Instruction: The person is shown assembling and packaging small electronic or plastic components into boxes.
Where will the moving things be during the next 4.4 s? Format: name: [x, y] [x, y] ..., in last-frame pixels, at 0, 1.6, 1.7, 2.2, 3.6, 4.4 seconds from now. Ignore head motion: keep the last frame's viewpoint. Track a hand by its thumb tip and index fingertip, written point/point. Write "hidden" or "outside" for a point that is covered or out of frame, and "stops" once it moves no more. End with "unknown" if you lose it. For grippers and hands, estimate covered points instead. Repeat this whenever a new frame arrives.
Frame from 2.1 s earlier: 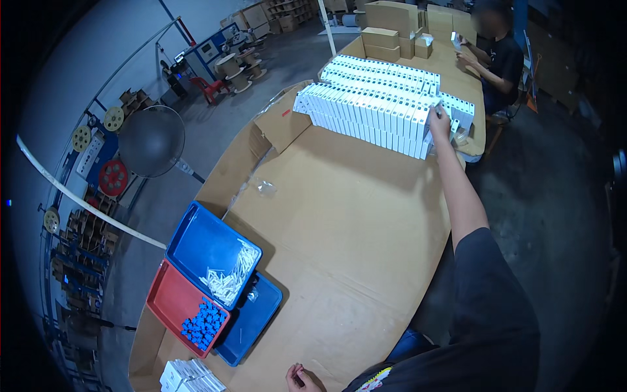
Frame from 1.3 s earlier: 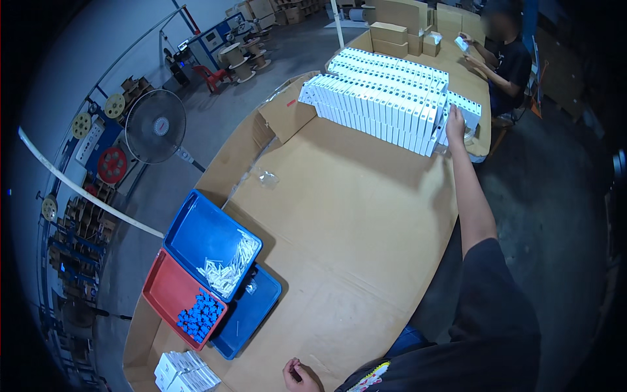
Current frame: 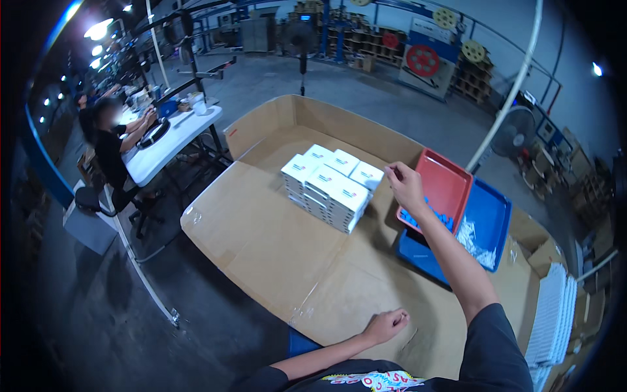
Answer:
white plastic box base: [366, 178] [421, 312] [421, 317] [404, 315] [406, 315] [397, 303]
white plastic box lid: [367, 174] [426, 313] [425, 317] [410, 315] [410, 315] [402, 304]
left hand: [405, 318]/[405, 315] [378, 306]/[383, 320] [379, 308]/[384, 324] [406, 299]/[412, 308] [409, 304]/[411, 312] [403, 299]/[400, 283]
right hand: [386, 172]/[387, 173] [441, 288]/[431, 279] [437, 294]/[426, 286] [409, 329]/[425, 299] [420, 330]/[418, 301] [406, 318]/[414, 295]

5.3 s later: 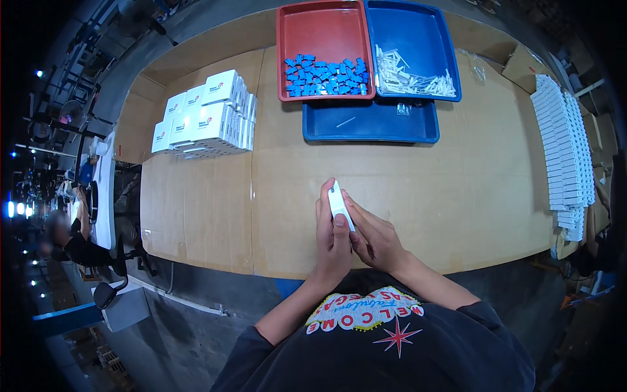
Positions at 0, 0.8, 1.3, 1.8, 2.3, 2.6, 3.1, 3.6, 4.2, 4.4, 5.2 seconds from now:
white plastic box base: [339, 207] [337, 214] [335, 222] [331, 226] [317, 209] [340, 218] [348, 215] [335, 194] [328, 196] [328, 195] [326, 201]
white plastic box lid: [344, 206] [342, 213] [340, 221] [336, 225] [324, 208] [346, 216] [355, 213] [343, 193] [335, 195] [335, 194] [335, 200]
left hand: [334, 215]/[330, 184] [351, 242]/[321, 182] [338, 246]/[328, 194] [342, 238]/[323, 197] [306, 219]/[316, 176] [312, 194]/[350, 185] [323, 192]/[358, 187] [327, 187]/[335, 167] [330, 190]/[329, 177] [329, 191]/[327, 177] [325, 199]/[324, 178]
right hand: [348, 233]/[348, 200] [342, 217]/[337, 194] [340, 229]/[338, 197] [341, 226]/[332, 202] [341, 229]/[339, 190] [339, 250]/[332, 202] [345, 247]/[347, 195] [365, 202]/[353, 179] [352, 216]/[345, 190] [351, 216]/[345, 189] [352, 225]/[344, 201]

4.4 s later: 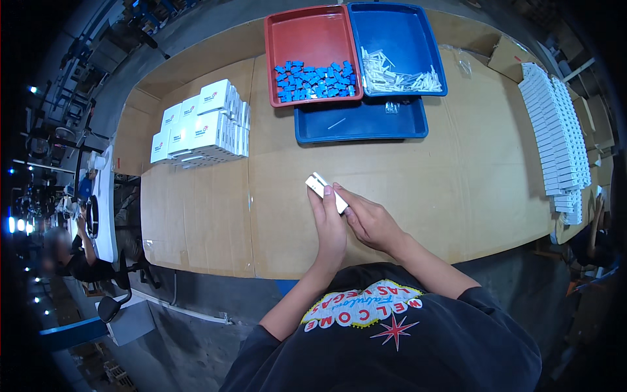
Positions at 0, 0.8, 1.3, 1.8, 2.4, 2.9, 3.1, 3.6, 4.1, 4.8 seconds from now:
white plastic box base: [323, 194] [322, 200] [339, 201] [329, 195] [321, 195] [331, 209] [330, 204] [327, 204] [316, 211] [312, 206]
white plastic box lid: [330, 192] [330, 198] [343, 200] [336, 196] [330, 195] [340, 210] [340, 204] [332, 203] [321, 210] [320, 203]
left hand: [324, 189]/[321, 177] [320, 197]/[319, 178] [336, 210]/[314, 171] [312, 211]/[320, 167] [302, 211]/[317, 166] [310, 234]/[316, 169] [325, 228]/[314, 169] [335, 224]/[313, 173] [309, 242]/[307, 177] [325, 237]/[297, 167]
right hand: [347, 213]/[339, 187] [348, 221]/[339, 198] [344, 208]/[341, 185] [339, 228]/[342, 193] [336, 225]/[336, 191] [353, 193]/[334, 188] [348, 186]/[342, 178] [324, 209]/[327, 179] [316, 216]/[320, 177] [323, 206]/[319, 169]

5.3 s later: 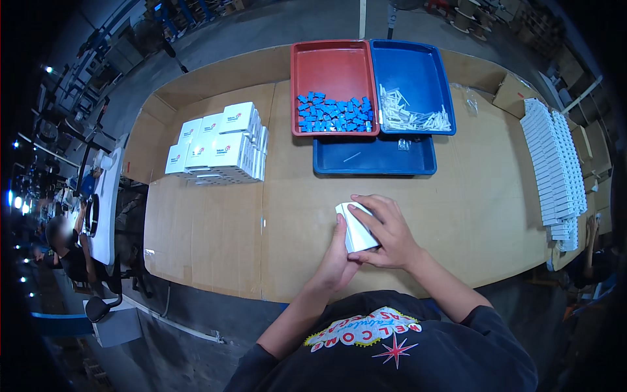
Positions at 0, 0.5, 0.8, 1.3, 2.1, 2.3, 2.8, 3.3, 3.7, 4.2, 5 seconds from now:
white plastic box base: [354, 228] [353, 233] [347, 218] [326, 227] [329, 228] [331, 228] [332, 234] [328, 231] [347, 235] [337, 219] [343, 228]
white plastic box lid: [360, 226] [361, 231] [353, 217] [334, 225] [336, 227] [337, 227] [339, 232] [333, 230] [352, 233] [341, 219] [348, 227]
left hand: [336, 215]/[365, 208] [337, 222]/[364, 214] [354, 231]/[346, 209] [319, 220]/[330, 210] [329, 223]/[333, 218] [331, 224]/[336, 217] [327, 229]/[338, 222] [334, 233]/[319, 204] [344, 242]/[326, 204] [328, 223]/[330, 199] [356, 246]/[324, 203]
right hand: [351, 257]/[352, 208] [350, 263]/[354, 209] [373, 217]/[351, 198] [347, 244]/[343, 219] [348, 248]/[345, 226] [349, 249]/[346, 226] [351, 254]/[350, 231] [351, 252]/[345, 227] [351, 234]/[347, 213] [344, 239]/[346, 213] [348, 230]/[342, 214]

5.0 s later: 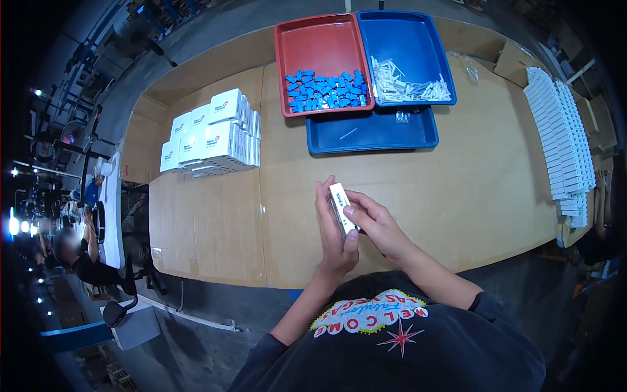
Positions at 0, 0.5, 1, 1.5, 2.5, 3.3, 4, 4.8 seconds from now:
white plastic box base: [342, 209] [335, 221] [339, 213] [358, 226] [347, 220] [337, 223] [336, 209] [329, 227]
white plastic box lid: [347, 208] [340, 221] [348, 211] [365, 223] [354, 214] [346, 222] [370, 205] [405, 227]
left hand: [355, 228]/[320, 184] [330, 241]/[326, 191] [351, 237]/[318, 184] [330, 201]/[367, 200] [326, 204]/[355, 198] [331, 234]/[333, 195] [321, 207]/[314, 186] [341, 260]/[341, 237]
right hand: [347, 211]/[341, 195] [342, 224]/[337, 198] [348, 216]/[339, 195] [356, 250]/[349, 202] [353, 216]/[348, 199] [345, 223]/[339, 202] [375, 199]/[369, 194] [400, 250]/[402, 228]

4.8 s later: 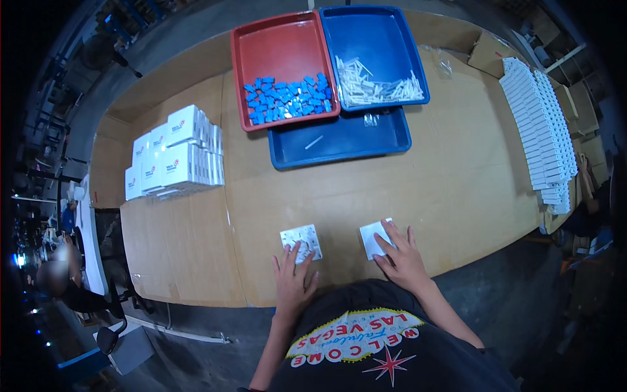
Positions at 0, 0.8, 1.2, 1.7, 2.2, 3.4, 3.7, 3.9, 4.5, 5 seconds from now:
white plastic box base: [301, 243] [317, 232] stops
small clear plastic bag: [371, 120] [371, 120] [367, 133] [369, 135] [368, 129] [342, 239] [333, 244] [332, 244] [343, 228] [339, 220]
left hand: [317, 275]/[314, 252] [327, 258]/[320, 239] [323, 257]/[318, 243] [313, 252]/[308, 241] [311, 252]/[308, 241] [325, 218]/[329, 213] [316, 219]/[320, 215] [316, 222]/[319, 218] [294, 218]/[299, 213] [323, 220]/[325, 218]
right hand: [375, 259]/[375, 237] [358, 137]/[364, 134] [367, 139]/[373, 134] [366, 134]/[371, 133] [362, 134]/[372, 128] [347, 221]/[343, 215] [347, 211]/[341, 205] [338, 218]/[329, 225] [355, 199]/[344, 212] [354, 198]/[353, 198]

